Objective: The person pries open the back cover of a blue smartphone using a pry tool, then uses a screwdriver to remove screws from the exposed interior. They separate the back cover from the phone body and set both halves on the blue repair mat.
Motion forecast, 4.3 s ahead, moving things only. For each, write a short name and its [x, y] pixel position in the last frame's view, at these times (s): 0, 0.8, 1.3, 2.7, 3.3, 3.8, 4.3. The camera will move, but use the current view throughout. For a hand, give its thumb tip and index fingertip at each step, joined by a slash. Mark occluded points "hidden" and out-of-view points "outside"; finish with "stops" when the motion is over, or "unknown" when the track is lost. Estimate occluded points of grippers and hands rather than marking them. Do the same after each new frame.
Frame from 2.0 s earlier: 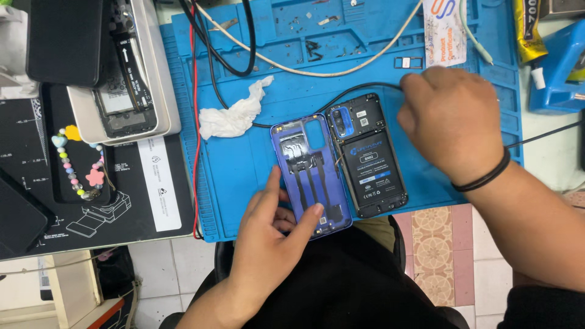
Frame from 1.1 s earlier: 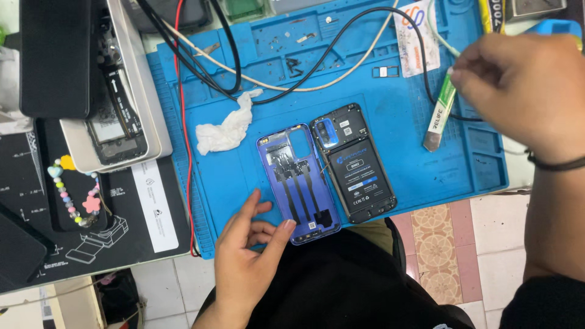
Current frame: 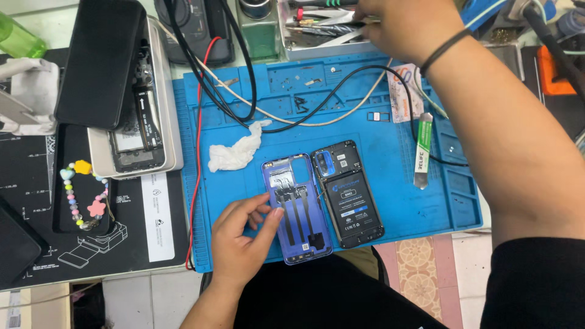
black precision screwdriver: hidden hidden [395, 48] [362, 172] hidden hidden hidden
left hand: [280, 212]/[268, 195] [283, 216]/[272, 200] [292, 219]/[276, 194] [304, 221]/[278, 181] [303, 220]/[277, 182] [331, 243]/[310, 203] [354, 254]/[350, 228]
right hand: [366, 29]/[360, 15] [337, 30]/[333, 17] [430, 56]/[440, 45] [384, 179]/[378, 169] [368, 184]/[379, 176] [346, 178]/[366, 158] [346, 174]/[370, 154]

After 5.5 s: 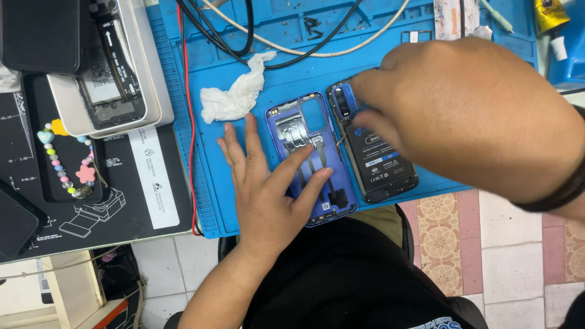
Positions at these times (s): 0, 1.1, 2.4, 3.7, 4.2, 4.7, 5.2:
black precision screwdriver: hidden hidden hidden [431, 57] [402, 72] hidden hidden
left hand: [328, 175]/[311, 151] [323, 179]/[307, 152] [322, 165]/[293, 140] [313, 199]/[309, 157] [321, 194]/[307, 156] stops
right hand: [374, 122]/[370, 98] [390, 108]/[416, 94] [397, 103]/[389, 79] [447, 56]/[438, 43] [413, 59]/[418, 52] [381, 100]/[392, 81] [381, 93]/[383, 65]

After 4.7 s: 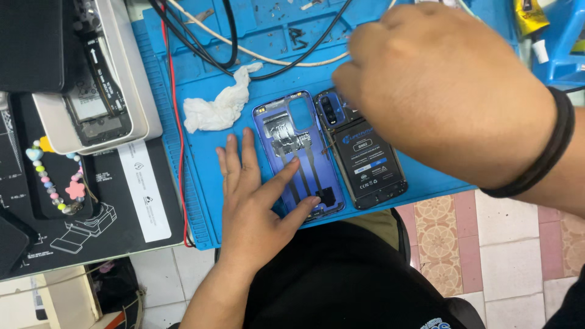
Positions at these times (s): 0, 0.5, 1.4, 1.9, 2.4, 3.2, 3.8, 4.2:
black precision screwdriver: hidden hidden [382, 121] [407, 72] [393, 67] [373, 61] [396, 80] [369, 63]
left hand: [314, 201]/[297, 164] [315, 201]/[297, 163] [312, 195]/[291, 162] [315, 195]/[296, 177] [316, 197]/[296, 172] [317, 193]/[297, 168] [313, 190]/[291, 161] [315, 190]/[293, 160]
right hand: [369, 106]/[379, 88] [369, 99]/[370, 72] [386, 134]/[386, 114] [397, 77]/[408, 64] [368, 82]/[384, 68] [374, 72]/[377, 49] [383, 93]/[393, 78] [363, 66]/[376, 57]

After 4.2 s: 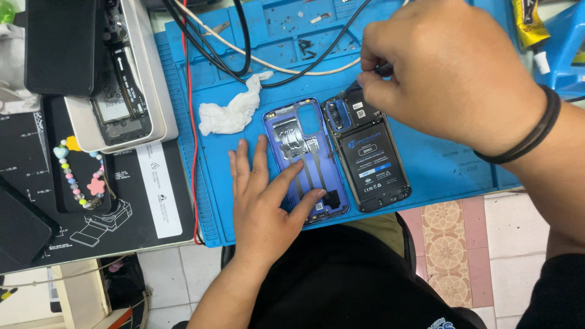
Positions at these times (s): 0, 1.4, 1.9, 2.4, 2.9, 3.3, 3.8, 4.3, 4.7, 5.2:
black precision screwdriver: [375, 73] [356, 81] [368, 146] [361, 102] hidden hidden hidden [346, 105] [368, 110] [360, 157]
left hand: [321, 194]/[300, 164] [319, 192]/[298, 165] [315, 192]/[306, 186] [323, 196]/[304, 177] [324, 197]/[303, 175] [325, 198]/[304, 174] [326, 198]/[305, 174] [314, 162]/[309, 144] [310, 157]/[317, 132] [319, 185]/[314, 168]
right hand: [369, 76]/[381, 67] [369, 86]/[363, 74] [377, 150]/[377, 132] [363, 107]/[365, 94] [357, 122]/[343, 105] [358, 125]/[332, 99] [351, 117]/[339, 96] [361, 110]/[362, 95] [375, 118]/[373, 96] [371, 167]/[366, 148]

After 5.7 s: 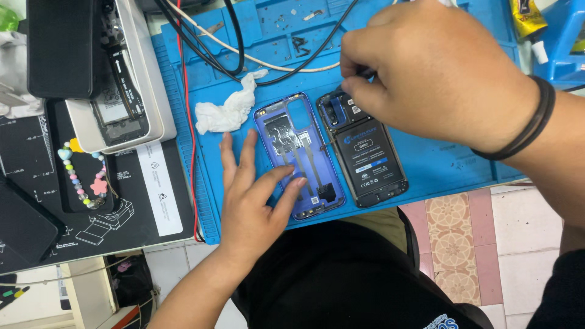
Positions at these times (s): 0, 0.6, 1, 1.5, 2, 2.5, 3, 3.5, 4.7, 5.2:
black precision screwdriver: [361, 77] hidden hidden hidden hidden hidden hidden [340, 146] [393, 97] [391, 100]
right hand: [355, 86]/[358, 73] [340, 82]/[347, 69] [336, 89]/[337, 75] [331, 82]/[318, 68] [345, 88]/[303, 63] [326, 89]/[303, 54] [331, 101]/[314, 62] [351, 156]/[343, 135] [395, 107]/[400, 90] [388, 98]/[407, 84]

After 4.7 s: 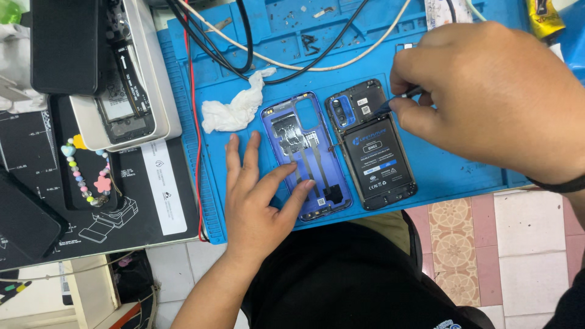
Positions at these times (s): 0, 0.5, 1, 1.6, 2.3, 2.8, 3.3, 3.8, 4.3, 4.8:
black precision screwdriver: [402, 97] [401, 100] [409, 85] [419, 66] [411, 62] [387, 77] [404, 53] [417, 75] [378, 140] [443, 65]
left hand: [309, 186]/[293, 168] [310, 188]/[293, 168] [311, 190]/[293, 167] [312, 190]/[293, 169] [311, 191]/[293, 168] [311, 190]/[291, 167] [311, 190]/[292, 168] [310, 188]/[293, 167] [311, 187]/[305, 176] [306, 184]/[297, 172]
right hand: [404, 108]/[410, 90] [397, 98]/[417, 84] [387, 112]/[390, 92] [423, 73]/[427, 55] [420, 56]/[430, 43] [395, 63]/[438, 46] [397, 47]/[399, 29] [425, 85]/[419, 68] [391, 146]/[391, 124] [450, 64]/[458, 49]

